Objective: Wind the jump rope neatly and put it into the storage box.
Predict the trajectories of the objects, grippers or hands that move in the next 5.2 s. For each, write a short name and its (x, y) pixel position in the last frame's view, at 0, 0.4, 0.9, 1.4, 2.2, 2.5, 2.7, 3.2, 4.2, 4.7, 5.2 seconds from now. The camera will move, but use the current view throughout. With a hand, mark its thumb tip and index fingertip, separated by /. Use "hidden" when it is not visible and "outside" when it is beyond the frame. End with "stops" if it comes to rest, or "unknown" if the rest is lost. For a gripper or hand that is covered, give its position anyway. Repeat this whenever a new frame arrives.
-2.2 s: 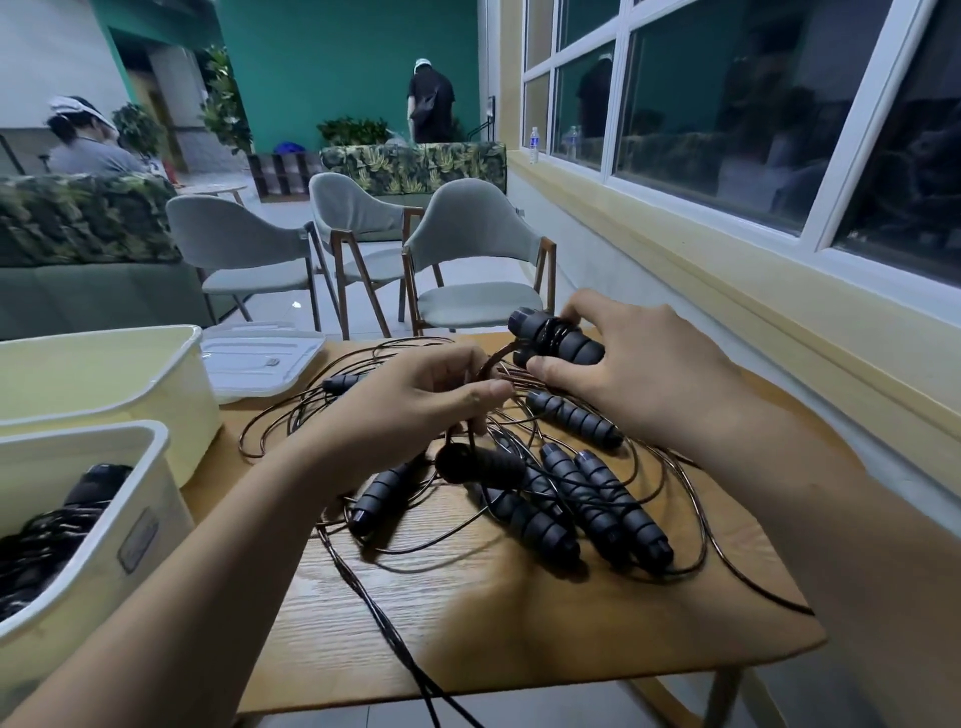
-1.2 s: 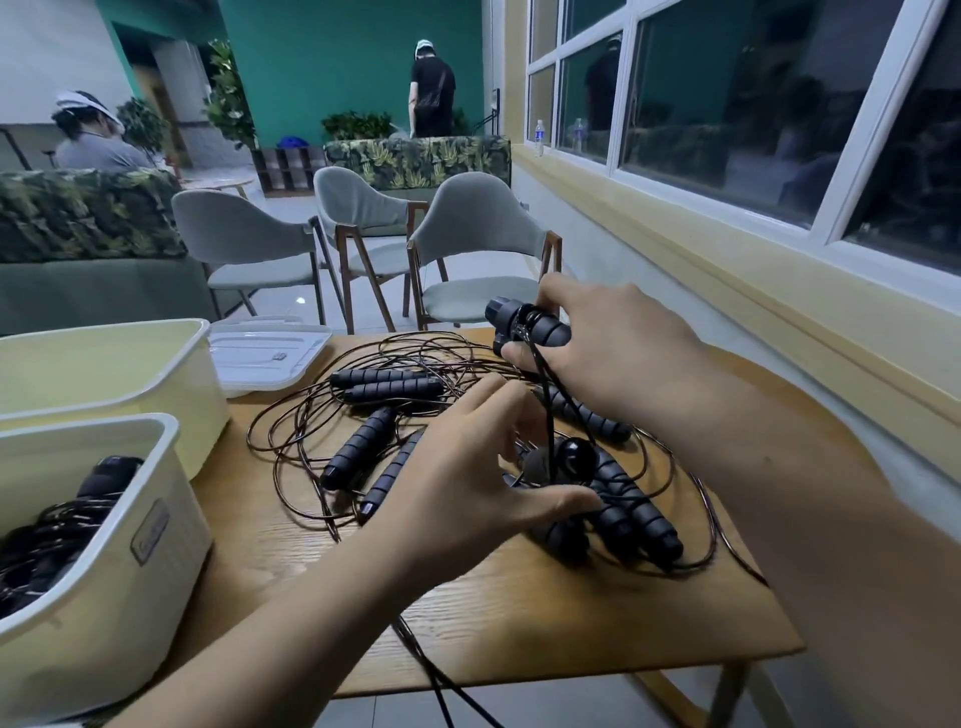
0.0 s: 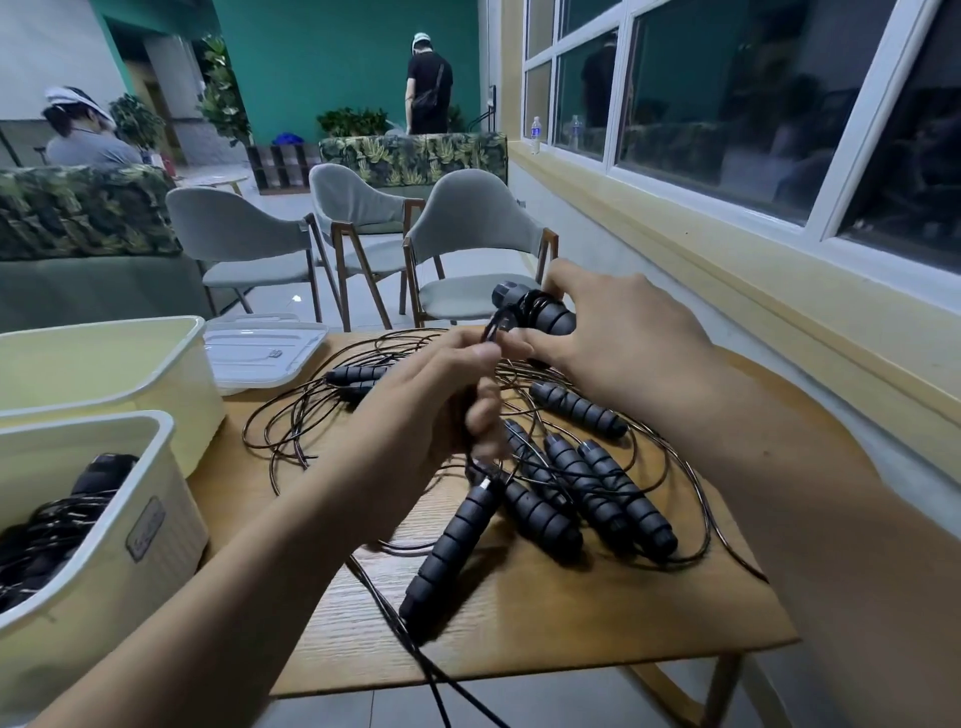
black jump rope with foam handles: (535, 314) (542, 378) (534, 422) (603, 336) (532, 436) (537, 490) (545, 462) (571, 331) (533, 413) (541, 462) (553, 347)
black jump rope with foam handles: (451, 555) (471, 578) stops
left hand: (498, 363)/(526, 360) (506, 355)/(504, 365) (515, 333)/(512, 376) (559, 364)/(554, 428) (551, 409)/(484, 401) (553, 417)/(485, 427) unknown
right hand: (508, 328)/(550, 308) (506, 400)/(549, 368) (545, 430)/(517, 401) (632, 328)/(620, 340) (534, 439)/(541, 446) (565, 514)/(550, 491) (580, 492)/(557, 472) (620, 332)/(598, 333) (548, 416)/(545, 421) (586, 432)/(552, 455) (607, 340)/(558, 357)

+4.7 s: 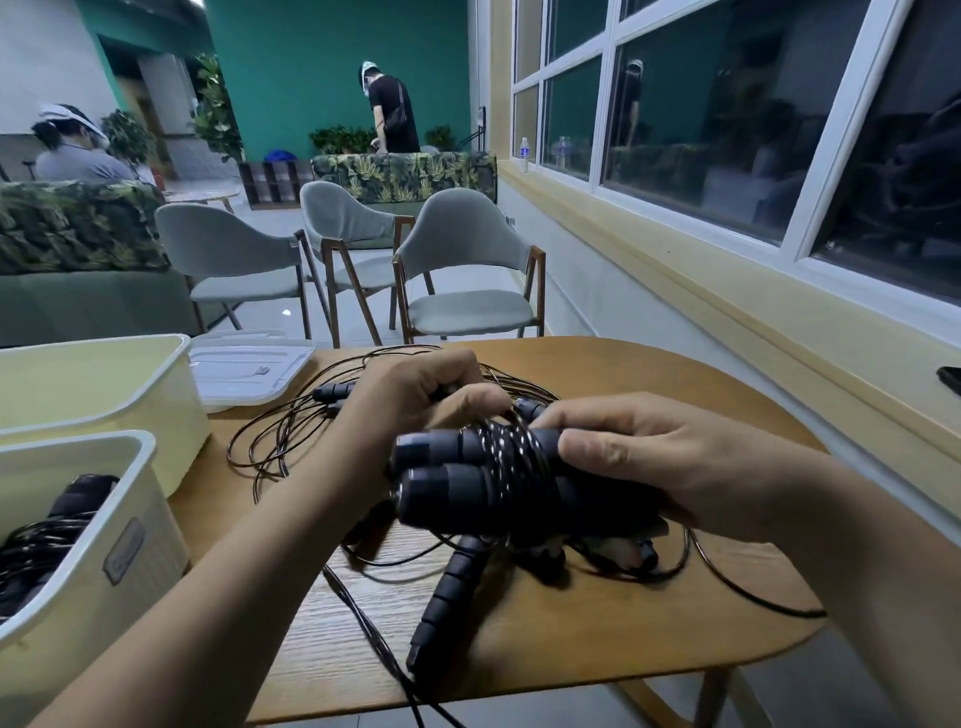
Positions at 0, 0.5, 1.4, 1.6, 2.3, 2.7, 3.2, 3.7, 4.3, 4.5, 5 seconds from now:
black jump rope with foam handles: (518, 480) (530, 368) (539, 388) (531, 430) (523, 520) (530, 431) (540, 382) (512, 366) (477, 363) (449, 360) (74, 423)
left hand: (515, 384)/(468, 409) (498, 366)/(464, 440) (527, 430)/(510, 435) (522, 448)/(495, 435) (522, 452)/(506, 456) (504, 424)/(497, 444) (554, 428)/(541, 461) (516, 419)/(516, 427) (457, 344)/(491, 367) (432, 342)/(466, 355) (45, 388)/(117, 402)
right hand: (559, 452)/(529, 474) (580, 363)/(536, 378) (550, 385)/(578, 387) (526, 434)/(556, 425) (553, 475)/(555, 488) (587, 393)/(571, 419) (563, 372)/(588, 372) (541, 393)/(565, 370) (525, 413)/(491, 379) (500, 419)/(452, 376) (174, 496)/(135, 431)

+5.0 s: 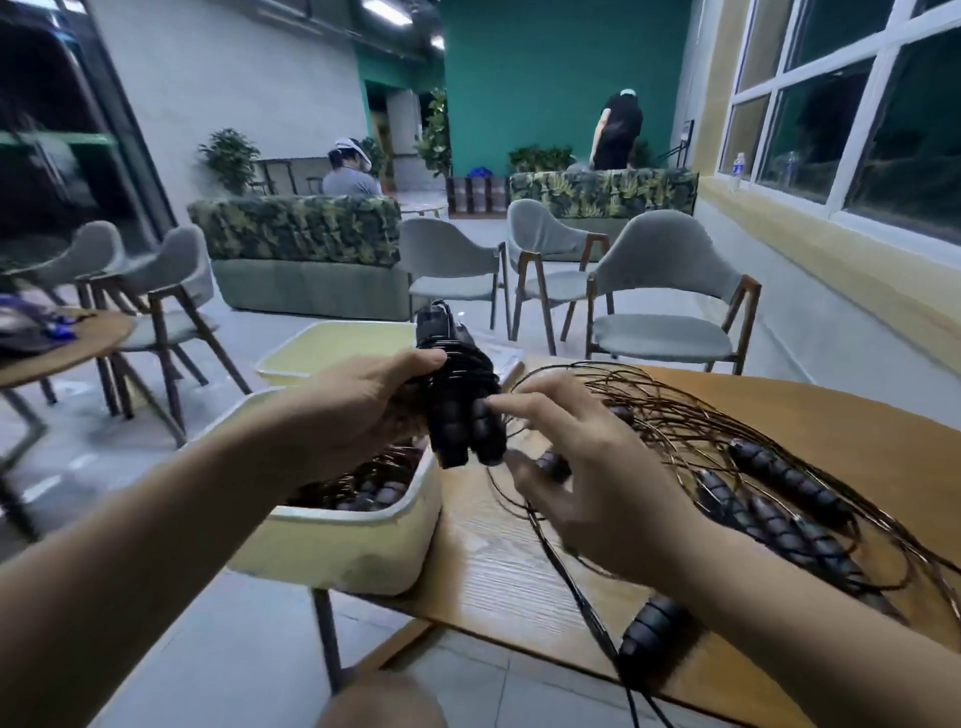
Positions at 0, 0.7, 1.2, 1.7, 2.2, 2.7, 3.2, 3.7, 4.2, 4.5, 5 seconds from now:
black jump rope with foam handles: (458, 387) (328, 464) (333, 471) (346, 451) stops
black jump rope with foam handles: (671, 615) (671, 615) (671, 615) (671, 615) (671, 615) (666, 615) (705, 578) (824, 500) (859, 459) (813, 483) (785, 493)
left hand: (436, 360)/(461, 376) (325, 446)/(318, 462) (323, 446)/(329, 454) (379, 392)/(374, 400) (644, 432)/(640, 442) (733, 576)/(676, 549) (720, 523)/(703, 534) (629, 443)/(651, 421) (686, 444)/(671, 405) (676, 404)/(677, 407) (752, 451)/(755, 440)
right hand: (514, 453)/(494, 401) (410, 460)/(408, 430) (415, 457)/(406, 437) (453, 460)/(444, 424) (712, 493)/(693, 471) (809, 563)/(828, 580) (704, 566)/(696, 553) (826, 523)/(784, 477) (877, 479)/(832, 432) (808, 489)/(791, 460) (725, 459)/(732, 451)

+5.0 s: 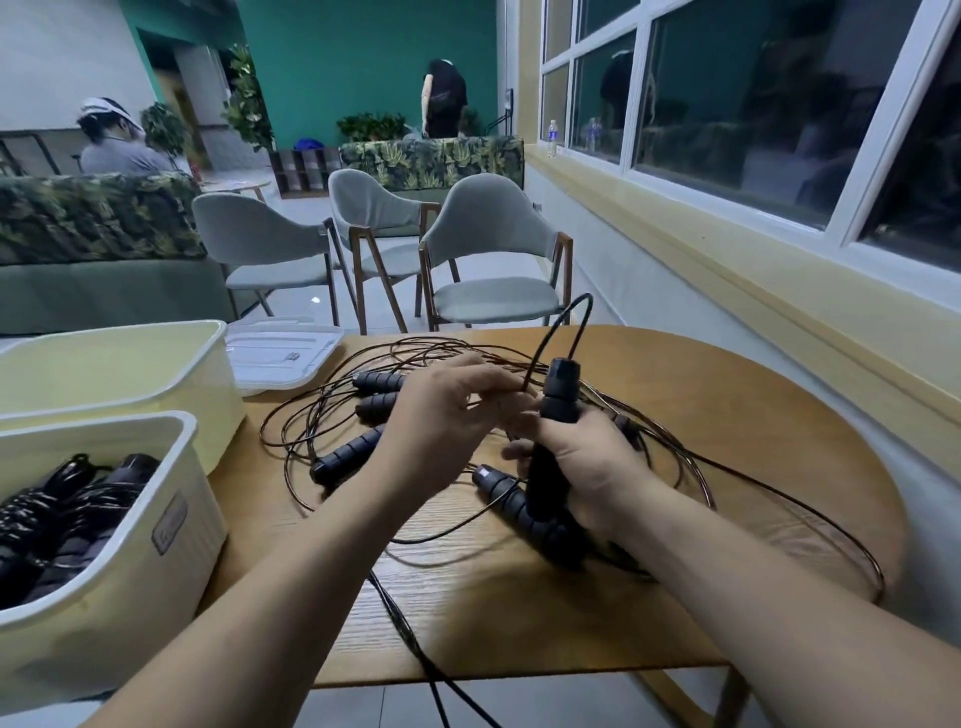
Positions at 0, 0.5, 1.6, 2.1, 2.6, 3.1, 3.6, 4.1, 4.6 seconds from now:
black jump rope with foam handles: (553, 438) (566, 422) (600, 395) (662, 365) (617, 382) (628, 373) (657, 355) (629, 373) (660, 364)
black jump rope with ribbed handles: hidden hidden (612, 514) (590, 429) (571, 443) (571, 462) (583, 463) (563, 468) (571, 467)
left hand: (523, 403)/(525, 391) (517, 411)/(517, 403) (543, 384)/(531, 392) (513, 352)/(509, 356) (536, 369)/(524, 374) (534, 333)/(529, 333) (535, 374)/(527, 374) (557, 343)/(553, 338) (575, 394)/(572, 396)
right hand: (502, 415)/(509, 406) (523, 395)/(519, 398) (553, 359)/(549, 366) (631, 308)/(624, 323) (571, 338)/(563, 347) (587, 325)/(572, 327) (613, 314)/(605, 321) (568, 363)/(559, 327) (620, 321)/(596, 329)

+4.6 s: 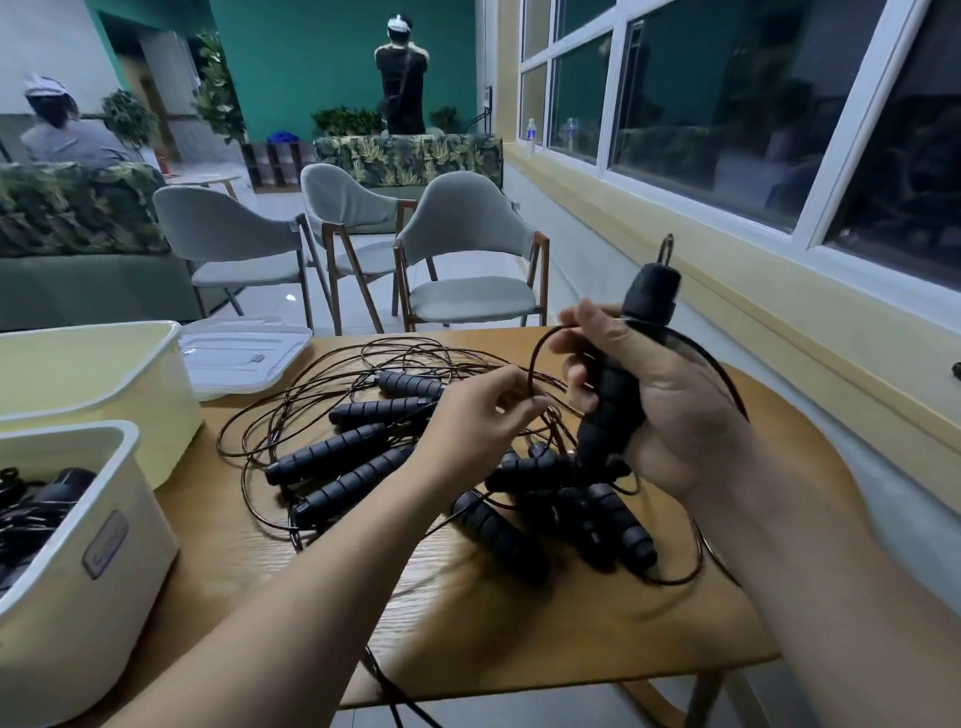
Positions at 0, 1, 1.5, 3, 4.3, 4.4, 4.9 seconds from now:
black jump rope with foam handles: (628, 369) (615, 390) (621, 375) (552, 402) (591, 382) (567, 402) (622, 355)
black jump rope with ribbed handles: (544, 471) (524, 441) (518, 464) (506, 460) (513, 464) (511, 464) (512, 509)
left hand: (545, 399)/(542, 401) (526, 409)/(535, 403) (500, 409)/(496, 405) (491, 393)/(491, 388) (505, 388)/(498, 388) (516, 379)/(508, 380) (494, 419)/(515, 405)
right hand: (585, 326)/(563, 334) (563, 360)/(565, 362) (572, 338)/(573, 344) (493, 377)/(502, 373) (536, 345)/(541, 345) (513, 364)/(517, 362) (575, 303)/(577, 315)

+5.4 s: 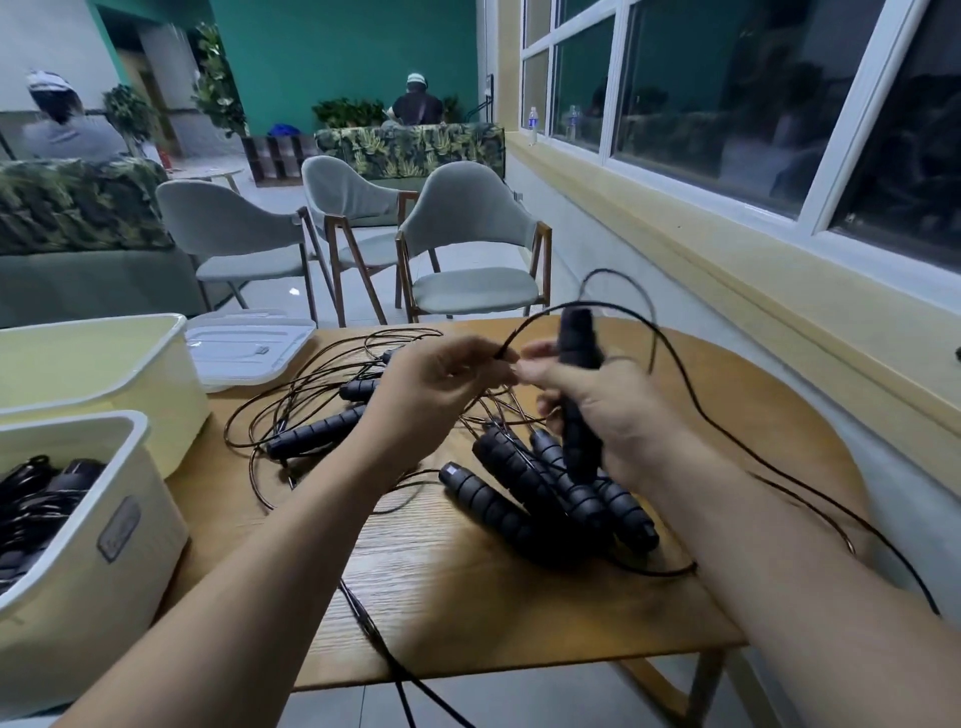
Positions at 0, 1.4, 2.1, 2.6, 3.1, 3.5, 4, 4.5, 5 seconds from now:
black jump rope with foam handles: (580, 393) (545, 391) (548, 377) (579, 357) (532, 392) (519, 400) (558, 356) (583, 284) (486, 321)
black jump rope with ribbed handles: (518, 474) (501, 465) (494, 454) (474, 472) (473, 471) (464, 479) (474, 480) (478, 502) (471, 522)
left hand: (506, 371)/(510, 359) (493, 371)/(481, 387) (489, 368)/(460, 391) (460, 411)/(452, 407) (460, 356)/(453, 339) (483, 356)/(457, 342) (462, 405)/(462, 391) (461, 334)/(462, 332) (448, 256)/(447, 253)
right hand: (521, 375)/(527, 361) (496, 357)/(498, 360) (495, 341)/(498, 343) (534, 314)/(534, 327) (478, 369)/(479, 357) (467, 383)/(472, 383) (506, 321)/(503, 324) (531, 237)/(527, 242) (433, 314)/(444, 306)

